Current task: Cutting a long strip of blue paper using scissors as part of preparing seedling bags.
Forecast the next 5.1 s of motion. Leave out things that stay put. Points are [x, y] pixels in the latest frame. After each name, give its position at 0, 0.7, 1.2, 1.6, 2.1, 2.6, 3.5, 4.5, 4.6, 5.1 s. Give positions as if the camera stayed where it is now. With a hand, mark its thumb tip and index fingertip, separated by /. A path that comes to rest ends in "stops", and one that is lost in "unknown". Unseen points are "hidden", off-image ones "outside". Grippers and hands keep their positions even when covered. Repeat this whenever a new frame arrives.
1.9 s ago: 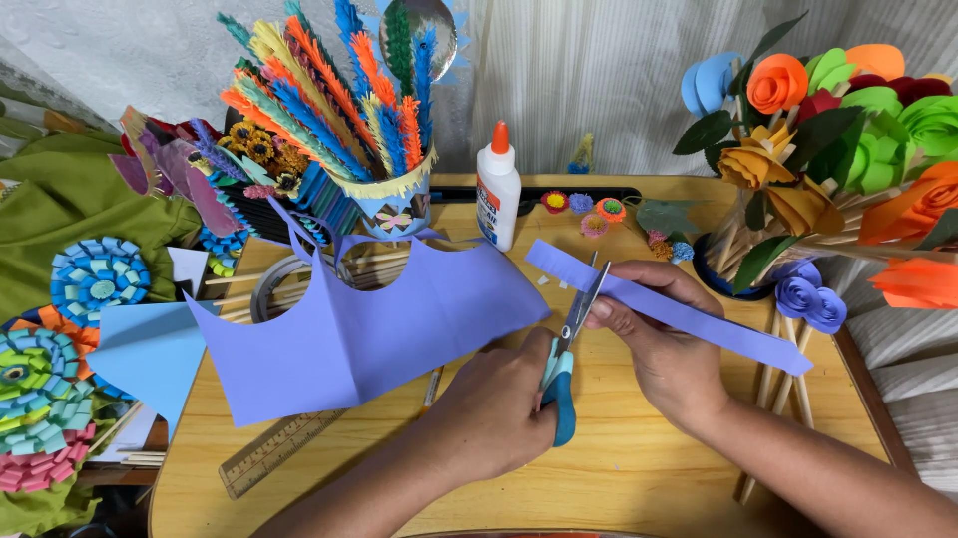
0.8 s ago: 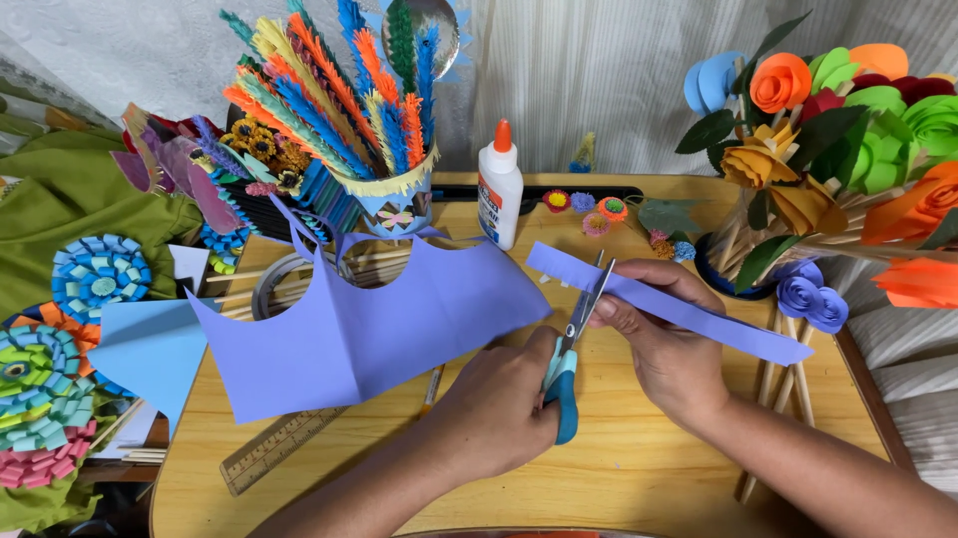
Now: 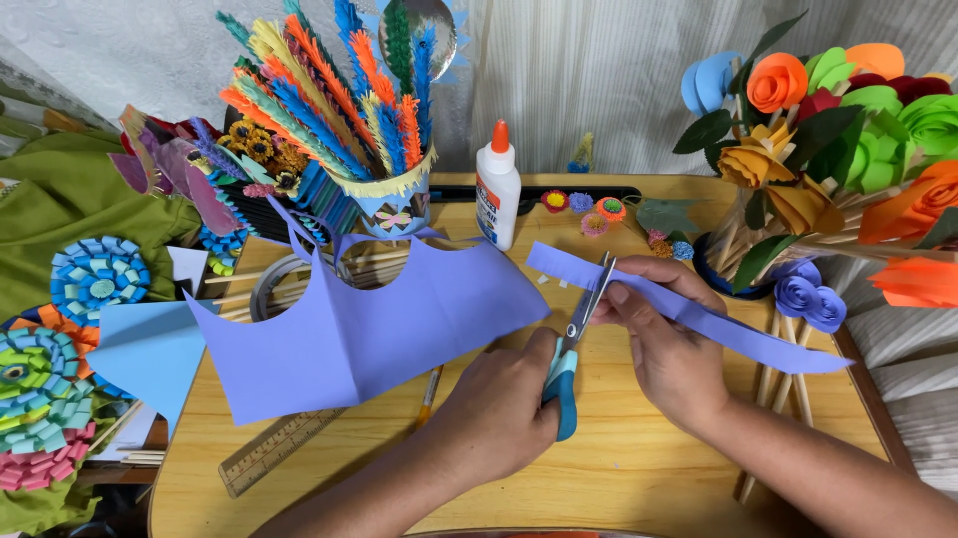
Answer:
long blue-violet paper strip: [683, 309] [701, 326] [688, 316] [682, 318] [682, 317] [681, 314] [680, 312] [672, 308] stops
right hand: [618, 290]/[618, 267] [624, 287]/[618, 269] [610, 294]/[616, 270] [606, 299]/[615, 273] [607, 301]/[616, 275] [601, 299]/[616, 269] stops

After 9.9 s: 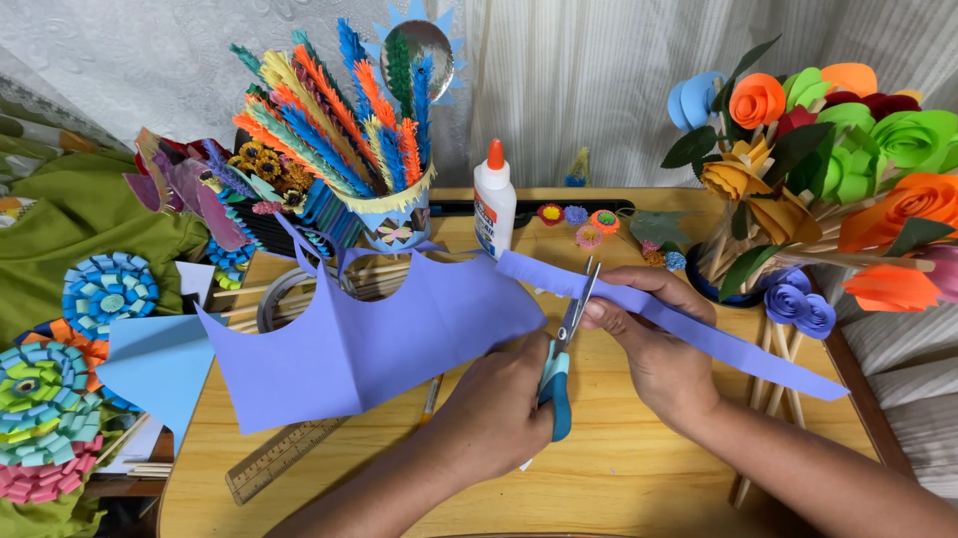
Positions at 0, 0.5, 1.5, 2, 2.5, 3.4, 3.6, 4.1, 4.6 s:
long blue-violet paper strip: [674, 321] [671, 322] [671, 325] [664, 322] [659, 317] stops

